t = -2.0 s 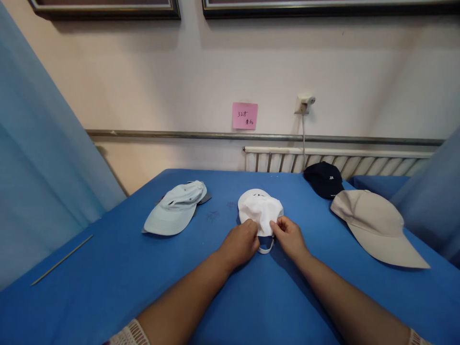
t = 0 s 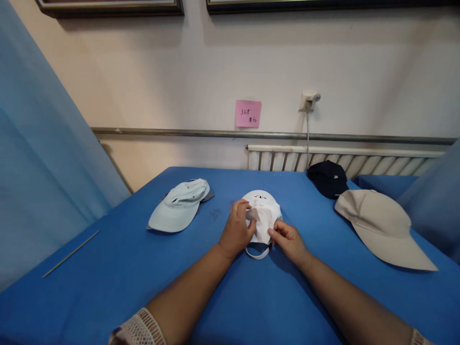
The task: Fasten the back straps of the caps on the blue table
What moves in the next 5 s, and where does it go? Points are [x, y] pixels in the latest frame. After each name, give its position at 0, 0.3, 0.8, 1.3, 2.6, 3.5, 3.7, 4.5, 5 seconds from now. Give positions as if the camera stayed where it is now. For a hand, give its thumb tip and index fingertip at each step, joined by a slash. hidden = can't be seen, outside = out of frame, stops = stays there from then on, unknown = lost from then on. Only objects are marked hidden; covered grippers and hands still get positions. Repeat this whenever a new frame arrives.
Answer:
left hand: [250, 220]/[252, 209] [244, 217]/[246, 211] [245, 214]/[247, 211] [240, 211]/[243, 211] [241, 222]/[236, 217] [243, 230]/[243, 226] [244, 233]/[246, 231] [231, 216]/[230, 216] [245, 230]/[244, 216]

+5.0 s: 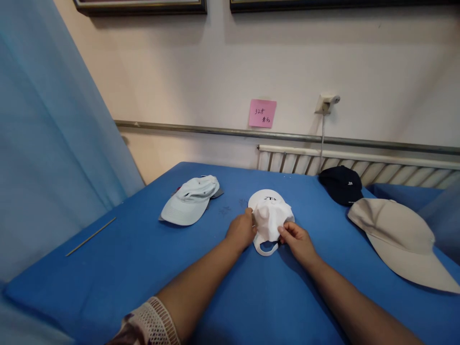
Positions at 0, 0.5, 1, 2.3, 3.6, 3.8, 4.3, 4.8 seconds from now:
white cap with black logo: [270, 215] [271, 215] [271, 210] [264, 220] [261, 243] [262, 244] [264, 245] [271, 238]
left hand: [254, 228]/[253, 215] [254, 228]/[255, 214] [247, 213]/[249, 202] [246, 211]/[247, 210] [249, 214]/[253, 207] [252, 225]/[260, 216] [253, 225]/[261, 217] [252, 214]/[258, 213]
right hand: [279, 228]/[281, 236] [280, 228]/[283, 236] [288, 223]/[289, 230] [290, 227]/[289, 228] [285, 227]/[279, 221] [272, 228]/[268, 218] [278, 220]/[273, 220] [292, 212]/[293, 210]

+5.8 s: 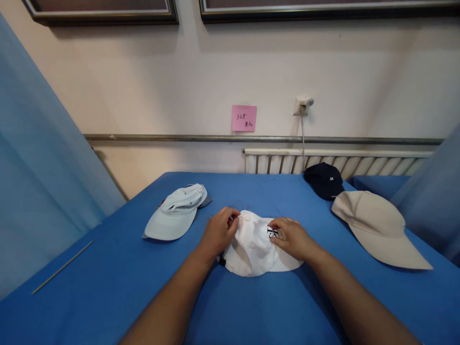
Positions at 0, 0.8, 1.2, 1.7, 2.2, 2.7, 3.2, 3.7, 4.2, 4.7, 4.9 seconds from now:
white cap with black logo: [255, 244] [260, 246] [258, 247] [257, 245] [254, 248] [253, 247] [252, 247] [251, 245] [249, 245] [247, 248] [253, 234]
left hand: [236, 220]/[240, 218] [234, 219]/[238, 217] [234, 219]/[239, 217] [246, 225]/[246, 210] [242, 222]/[244, 216] [241, 218]/[242, 214] [240, 218]/[240, 213] [240, 217]/[239, 210] [236, 214]/[234, 211] [237, 214]/[234, 210] [234, 212]/[232, 205]
right hand: [273, 239]/[269, 230] [278, 234]/[279, 229] [274, 237]/[276, 233] [276, 234]/[272, 232] [270, 237]/[269, 231] [267, 237]/[267, 232] [267, 236]/[266, 233] [268, 234]/[266, 235] [269, 233]/[266, 229] [265, 236]/[262, 236] [275, 226]/[272, 228]

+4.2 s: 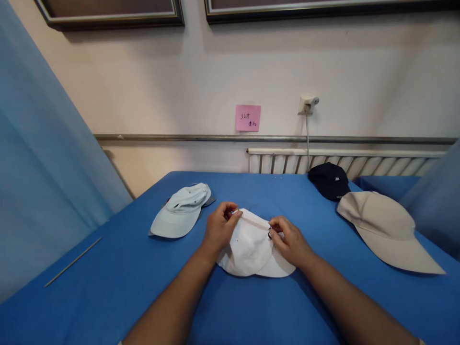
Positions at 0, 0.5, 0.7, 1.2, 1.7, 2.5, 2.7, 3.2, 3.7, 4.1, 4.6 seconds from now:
white cap with black logo: [252, 244] [250, 247] [257, 233] [262, 232] [260, 230] [276, 214] [278, 214] [279, 214] [275, 206] [293, 170] [294, 176]
left hand: [240, 213]/[237, 210] [241, 213]/[238, 209] [237, 211]/[236, 204] [244, 220]/[243, 224] [239, 213]/[238, 217] [258, 233]/[259, 234] [257, 235]/[259, 235] [256, 236]/[258, 235] [256, 234]/[257, 233] [256, 228]/[254, 232] [255, 225]/[253, 229]
right hand: [273, 232]/[269, 228] [269, 235]/[265, 236] [278, 225]/[275, 227] [279, 226]/[278, 230] [272, 228]/[273, 231] [289, 212]/[288, 214] [299, 214]/[299, 214] [302, 237]/[302, 246] [295, 223]/[298, 224] [308, 189]/[307, 189] [309, 186]/[306, 188]

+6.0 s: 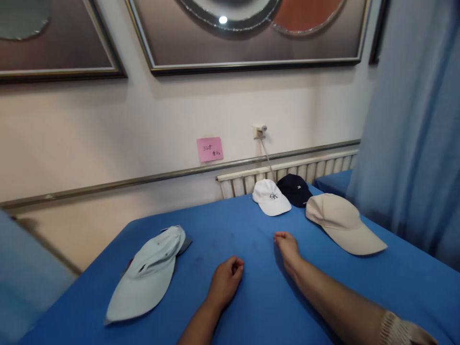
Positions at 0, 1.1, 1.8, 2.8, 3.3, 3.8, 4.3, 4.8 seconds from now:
light blue cap: [147, 272] [147, 272] [152, 268] [249, 258] [250, 258] [241, 239] [242, 264] [243, 262]
left hand: [243, 266]/[244, 267] [201, 255]/[202, 248] [171, 261]/[166, 256] [241, 258]/[241, 263] [244, 264]/[243, 257] [218, 253]/[223, 249] [213, 248]/[216, 241] [219, 250]/[218, 265]
right hand: [270, 246]/[272, 241] [252, 285]/[249, 286] [251, 286]/[249, 286] [266, 241]/[266, 233] [272, 242]/[271, 223] [272, 241]/[266, 224] [261, 256]/[258, 250] [267, 241]/[258, 243]

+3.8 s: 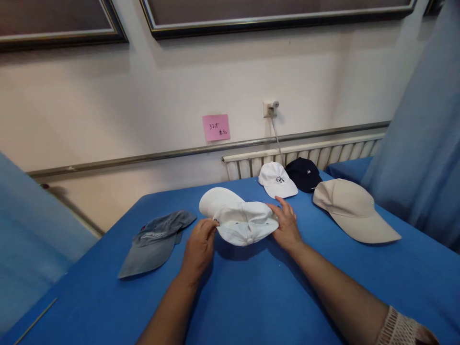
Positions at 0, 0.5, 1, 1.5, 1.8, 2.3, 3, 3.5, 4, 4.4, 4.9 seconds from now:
light blue cap: [240, 218] [239, 242] [240, 241] [241, 239] [242, 231] stops
left hand: [215, 229]/[221, 226] [211, 224]/[216, 219] [217, 227]/[216, 240] [232, 237]/[235, 236] [221, 225]/[224, 220] [226, 232]/[226, 224] [233, 249]/[244, 240] [259, 272]/[258, 266] [254, 258]/[251, 260] [251, 251]/[247, 255] [252, 251]/[247, 253]
right hand: [271, 222]/[266, 206] [258, 235]/[256, 230] [266, 221]/[257, 223] [259, 241]/[251, 230] [266, 235]/[262, 232] [263, 225]/[264, 231] [274, 220]/[271, 214] [262, 239]/[259, 236] [282, 254]/[266, 251] [277, 259]/[269, 257] [282, 262]/[269, 259]

